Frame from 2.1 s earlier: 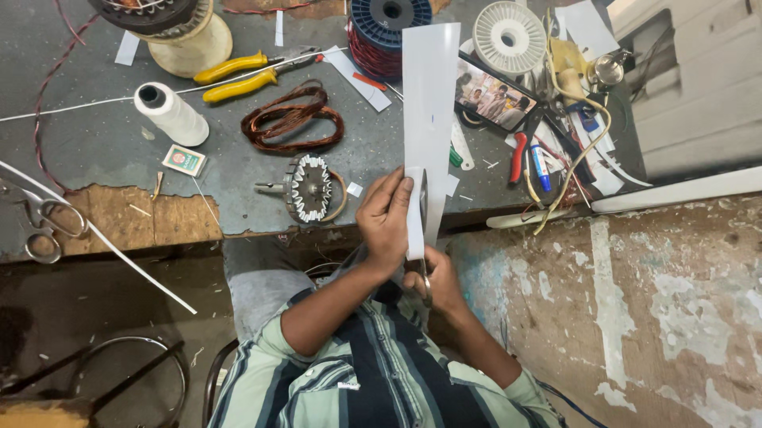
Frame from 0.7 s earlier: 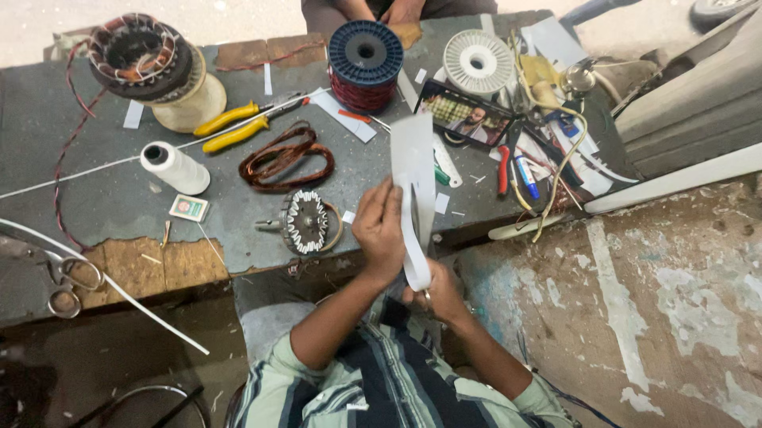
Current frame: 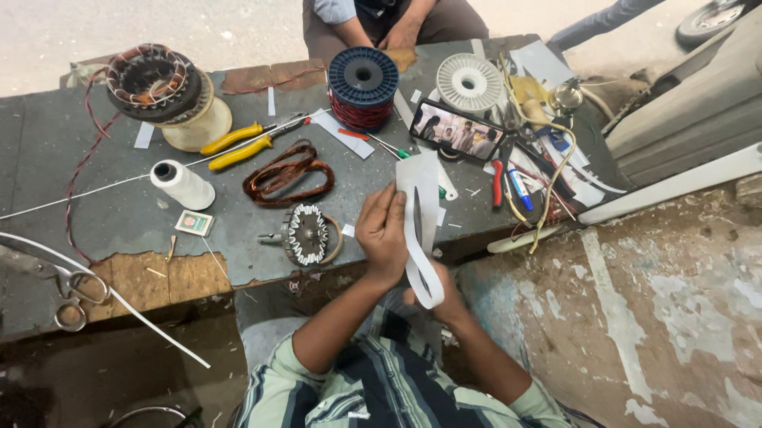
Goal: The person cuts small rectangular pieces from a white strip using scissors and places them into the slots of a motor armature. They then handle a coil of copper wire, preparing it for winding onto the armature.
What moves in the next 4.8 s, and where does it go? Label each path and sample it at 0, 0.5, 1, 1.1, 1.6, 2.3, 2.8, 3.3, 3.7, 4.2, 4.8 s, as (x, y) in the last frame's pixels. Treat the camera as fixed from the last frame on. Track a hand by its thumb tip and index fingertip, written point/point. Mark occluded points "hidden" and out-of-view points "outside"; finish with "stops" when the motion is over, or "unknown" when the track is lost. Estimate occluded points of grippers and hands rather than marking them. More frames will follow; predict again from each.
large steel scissors: (419, 232) (417, 203) (408, 203) (406, 203) (424, 203) (431, 204) (483, 221) (467, 249) (403, 200) (368, 163) (386, 243)
wide white insulation sheet: (424, 196) (427, 184) (415, 174) (404, 185) (404, 201) (404, 201) (390, 236) (395, 210) (362, 188) stops
narrow white insulation strip: (418, 256) (419, 245) (424, 225) (407, 233) (384, 335) hidden hidden hidden hidden hidden (359, 288)
left hand: (400, 193)/(395, 178) (399, 173)/(394, 158) (402, 158)/(403, 150) (389, 187)/(388, 174) (405, 299)/(408, 297) (422, 295)/(427, 288) (430, 303)/(434, 294) (462, 266)/(466, 256) (465, 269)/(468, 265) (395, 289)/(398, 284) (349, 293)/(346, 284)
right hand: (402, 291)/(410, 276) (398, 279)/(411, 258) (408, 235)/(405, 239) (400, 237)/(408, 232) (402, 240)/(414, 242) (405, 249)/(415, 248) (446, 260)/(462, 255) (451, 264)/(461, 250) (404, 227)/(416, 217) (378, 191)/(386, 180) (369, 286)/(369, 287)

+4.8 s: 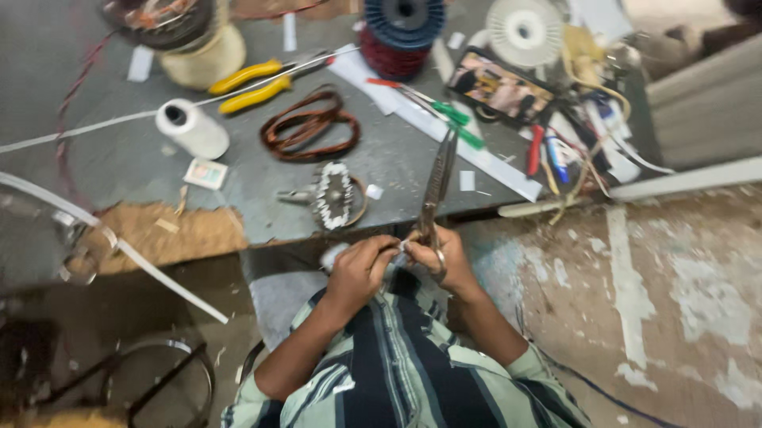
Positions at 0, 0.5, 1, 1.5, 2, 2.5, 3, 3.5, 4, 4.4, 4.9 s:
large steel scissors: (433, 202) (445, 218) (459, 229) (435, 220) (449, 219) (405, 280) (401, 277) (403, 278) (402, 276) (455, 237) (402, 276)
narrow white insulation strip: (401, 246) (396, 263) (357, 263) (399, 261) (403, 260) (381, 242) (380, 239) (385, 238) (376, 240) (411, 280) (377, 239)
left hand: (394, 251)/(393, 242) (418, 231)/(387, 171) (438, 280)/(436, 231) (388, 266)/(388, 256) (391, 266)/(390, 254) (368, 251)/(368, 238) (366, 249)/(366, 236) (378, 245)/(372, 235) (374, 243)/(370, 237) (402, 284)/(407, 271) (360, 248)/(358, 237)
right hand: (409, 245)/(407, 245) (422, 259)/(424, 258) (431, 265)/(432, 261) (414, 265)/(412, 262) (417, 258)/(418, 253) (411, 318)/(411, 313) (411, 320)/(417, 315) (411, 312)/(414, 309) (414, 311)/(419, 313) (428, 277)/(427, 277) (410, 320)/(413, 312)

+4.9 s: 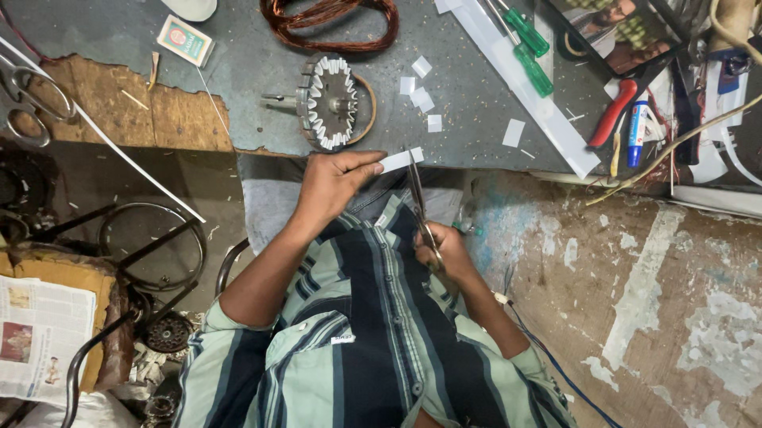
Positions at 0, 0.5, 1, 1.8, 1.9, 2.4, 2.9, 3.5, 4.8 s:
large steel scissors: (419, 204) (420, 203) (420, 204) (493, 181) (481, 177) (422, 202) stops
narrow white insulation strip: (400, 160) (397, 160) (408, 160) (428, 209) (424, 203) (402, 160) (408, 159) (401, 162) (399, 152)
left hand: (377, 167)/(378, 152) (381, 166)/(382, 151) (397, 164)/(397, 152) (409, 212)/(417, 200) (399, 201)/(407, 191) (383, 165)/(383, 151) (393, 161)/(391, 145) (392, 165)/(390, 155) (383, 155)/(387, 143)
right hand: (415, 253)/(420, 246) (423, 248)/(426, 250) (416, 249)/(423, 245) (443, 216)/(443, 211) (438, 217)/(435, 209) (419, 249)/(426, 245) (424, 250)/(426, 243) (421, 242)/(426, 240) (418, 250)/(419, 241)

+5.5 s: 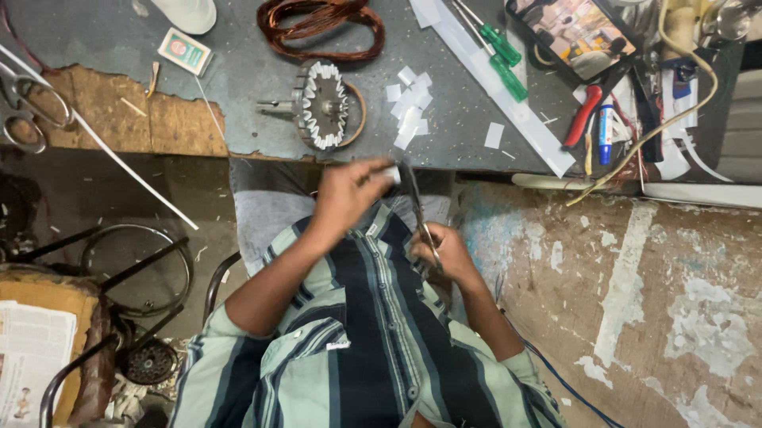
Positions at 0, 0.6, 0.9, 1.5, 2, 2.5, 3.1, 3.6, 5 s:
large steel scissors: (417, 212) (452, 203) (401, 215) (404, 213) (404, 215) (411, 216) (415, 213) (445, 209) (500, 102)
narrow white insulation strip: (392, 175) (406, 198) (384, 169) (378, 168) (394, 165) (404, 164) (402, 165) hidden hidden
left hand: (388, 179)/(388, 161) (385, 203)/(391, 190) (365, 176)/(367, 163) (365, 172)/(367, 160) (380, 169)/(383, 158) (391, 169)/(395, 152) (398, 164)/(402, 155) (384, 146)/(408, 97) (424, 153)/(448, 117)
right hand: (410, 249)/(417, 244) (428, 237)/(419, 236) (400, 260)/(402, 253) (401, 252)/(408, 253) (401, 254)/(406, 251) (404, 258)/(407, 249) (408, 252)/(417, 255) (433, 249)/(433, 249) (454, 132)/(455, 117)

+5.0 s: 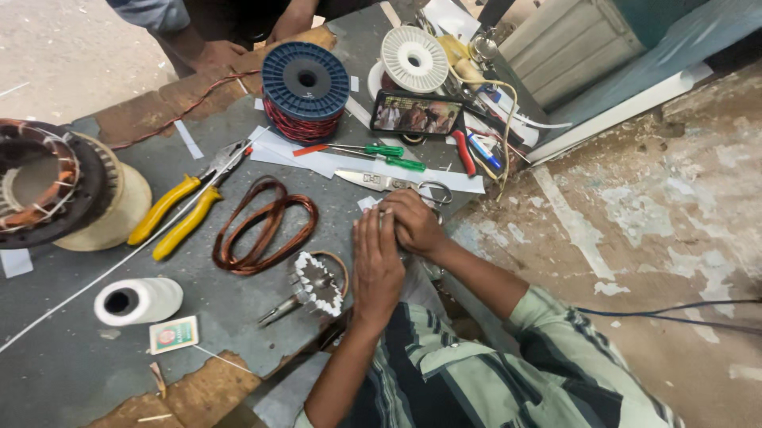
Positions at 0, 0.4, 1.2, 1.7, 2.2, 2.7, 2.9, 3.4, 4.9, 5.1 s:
copper wire coil: (254, 222) (254, 222) (254, 222) (254, 222) (254, 222) (254, 222) (254, 222) (254, 222) (218, 224) (219, 229)
left hand: (389, 244)/(386, 211) (391, 243)/(389, 211) (408, 220)/(402, 198) (411, 222)/(408, 199) (410, 231)/(407, 207) (411, 233)/(413, 209) (415, 244)/(422, 218) (200, 323)/(187, 305) (181, 242)/(175, 235) (186, 240)/(178, 230)
right hand: (393, 214)/(385, 205) (391, 216)/(386, 207) (417, 205)/(412, 197) (428, 208)/(425, 201) (409, 202)/(415, 195) (406, 198)/(403, 187) (401, 199)/(401, 187) (371, 176)/(370, 168) (233, 188)/(219, 174) (232, 209)/(201, 191)

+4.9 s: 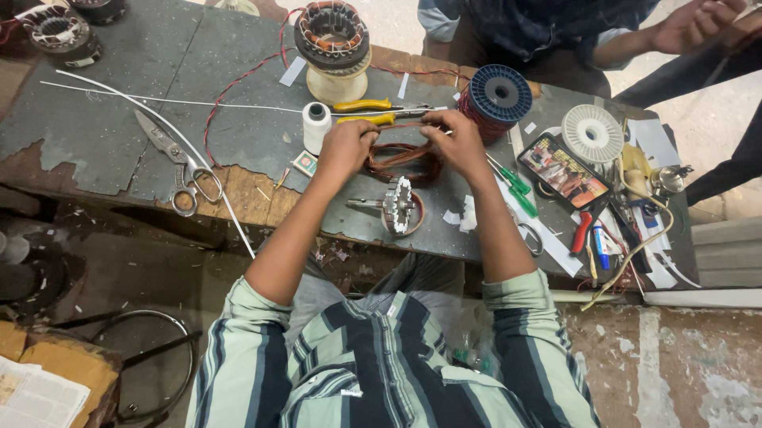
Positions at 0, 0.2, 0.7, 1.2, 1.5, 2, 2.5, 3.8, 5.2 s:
copper wire coil: (399, 140) (396, 143) (399, 141) (401, 139) (405, 135) (400, 125) (389, 120) (384, 147) (411, 98)
left hand: (376, 132)/(375, 130) (378, 135)/(378, 130) (381, 134)/(380, 135) (382, 132)/(382, 131) (384, 128)/(387, 131) (380, 119)/(386, 120) (375, 123)/(371, 107) (387, 158)/(383, 155) (376, 108)/(369, 84)
right hand: (425, 128)/(425, 117) (414, 136)/(411, 114) (429, 144)/(422, 137) (431, 158)/(432, 150) (424, 152)/(428, 143) (448, 115)/(446, 104) (406, 123)/(404, 113) (400, 153)/(396, 144) (432, 104)/(429, 86)

